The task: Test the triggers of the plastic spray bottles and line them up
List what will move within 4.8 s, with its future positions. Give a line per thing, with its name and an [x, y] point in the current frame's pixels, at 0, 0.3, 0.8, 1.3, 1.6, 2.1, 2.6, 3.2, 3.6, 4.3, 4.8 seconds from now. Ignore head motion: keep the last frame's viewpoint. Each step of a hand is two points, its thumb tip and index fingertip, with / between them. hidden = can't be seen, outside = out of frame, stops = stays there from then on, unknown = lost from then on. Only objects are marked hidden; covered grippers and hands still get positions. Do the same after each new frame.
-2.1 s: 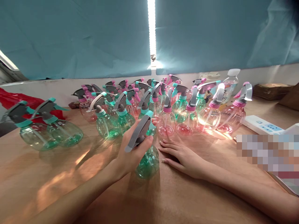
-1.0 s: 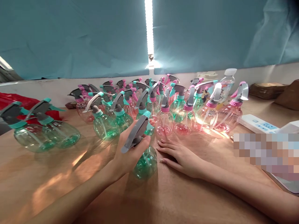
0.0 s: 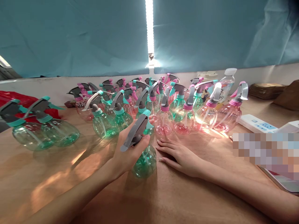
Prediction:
green spray bottle with gray and teal trigger: [142, 151] [142, 150] [142, 151] [142, 152] [142, 153] [144, 152] [145, 152] [146, 151] [145, 151] [90, 165] [73, 139]
left hand: [150, 135]/[153, 124] [150, 135]/[152, 127] [149, 134]/[152, 126] [147, 139]/[151, 137] [148, 139]/[151, 135] [150, 137]/[144, 138] [152, 137]/[156, 127] [155, 137]/[153, 126] [155, 149]/[149, 130] [96, 166]/[92, 150] [82, 137]/[70, 137]
right hand: [161, 161]/[155, 148] [162, 161]/[155, 148] [162, 161]/[154, 149] [162, 161]/[155, 149] [161, 161]/[155, 149] [161, 161]/[155, 148] [162, 160]/[155, 148] [162, 161]/[154, 149] [163, 162]/[156, 155] [124, 153]/[121, 146] [89, 135]/[100, 119]

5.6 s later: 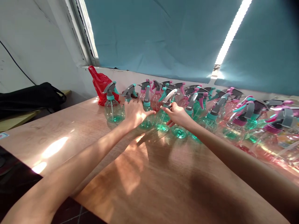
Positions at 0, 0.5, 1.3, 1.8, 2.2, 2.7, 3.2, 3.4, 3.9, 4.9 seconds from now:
green spray bottle with gray and teal trigger: [164, 113] [164, 114] [207, 170] [246, 168] [237, 153] [238, 150] [238, 149] [238, 149] [234, 149] [237, 148]
left hand: [156, 111]/[143, 107] [154, 110]/[142, 106] [228, 156]/[211, 130] [258, 152]/[262, 141] [252, 138]/[254, 132] [251, 137]/[251, 131] [253, 139]/[256, 131] [248, 138]/[252, 135] [245, 139]/[245, 137] [252, 137]/[253, 123]
right hand: [160, 107]/[166, 107] [160, 109]/[165, 108] [210, 174]/[205, 162] [246, 175]/[235, 163] [226, 163]/[215, 156] [225, 163]/[212, 151] stops

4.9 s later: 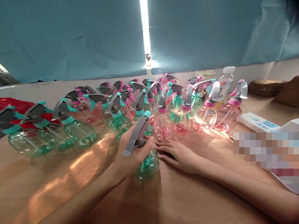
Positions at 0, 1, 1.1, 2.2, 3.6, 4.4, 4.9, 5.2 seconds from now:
left hand: [153, 137]/[157, 121] [153, 136]/[158, 120] [153, 136]/[158, 119] [153, 137]/[158, 127] [152, 140]/[160, 129] [152, 139]/[154, 134] [153, 138]/[159, 124] [153, 139]/[160, 123]

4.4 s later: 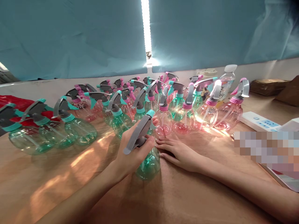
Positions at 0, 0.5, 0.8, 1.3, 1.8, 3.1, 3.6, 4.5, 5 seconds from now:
left hand: [153, 137]/[154, 132] [153, 136]/[160, 122] [153, 137]/[160, 121] [152, 137]/[157, 127] [152, 140]/[157, 132] [152, 135]/[158, 121] [153, 135]/[158, 121] [152, 134]/[158, 122] [153, 137]/[154, 134]

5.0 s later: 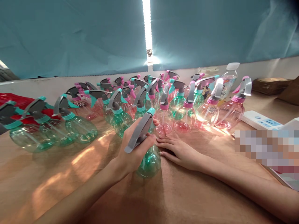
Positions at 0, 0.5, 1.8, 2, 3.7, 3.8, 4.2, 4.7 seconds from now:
left hand: [153, 135]/[154, 133] [153, 137]/[153, 133] [154, 133]/[158, 121] [154, 133]/[158, 123] [156, 138]/[158, 125] [156, 137]/[158, 121] [161, 140]/[150, 115] [151, 148]/[146, 139]

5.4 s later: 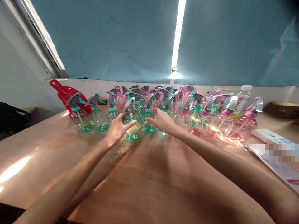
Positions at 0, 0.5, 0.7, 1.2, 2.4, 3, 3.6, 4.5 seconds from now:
green spray bottle with gray and teal trigger: [130, 123] [132, 116] [132, 115] stops
green spray bottle with gray and teal trigger: [149, 116] [148, 116] [148, 115] [147, 118] [175, 149] [179, 141] stops
left hand: [137, 120]/[131, 119] [136, 115]/[130, 109] [136, 114]/[131, 108] [133, 119]/[128, 112] [188, 133]/[184, 122] [188, 129]/[190, 123] [187, 129]/[191, 119] [186, 130]/[188, 130]
right hand: [147, 118]/[151, 110] [141, 115]/[149, 112] [142, 116]/[148, 115] [142, 119]/[149, 118] [167, 164]/[172, 142] [193, 157]/[186, 141] stops

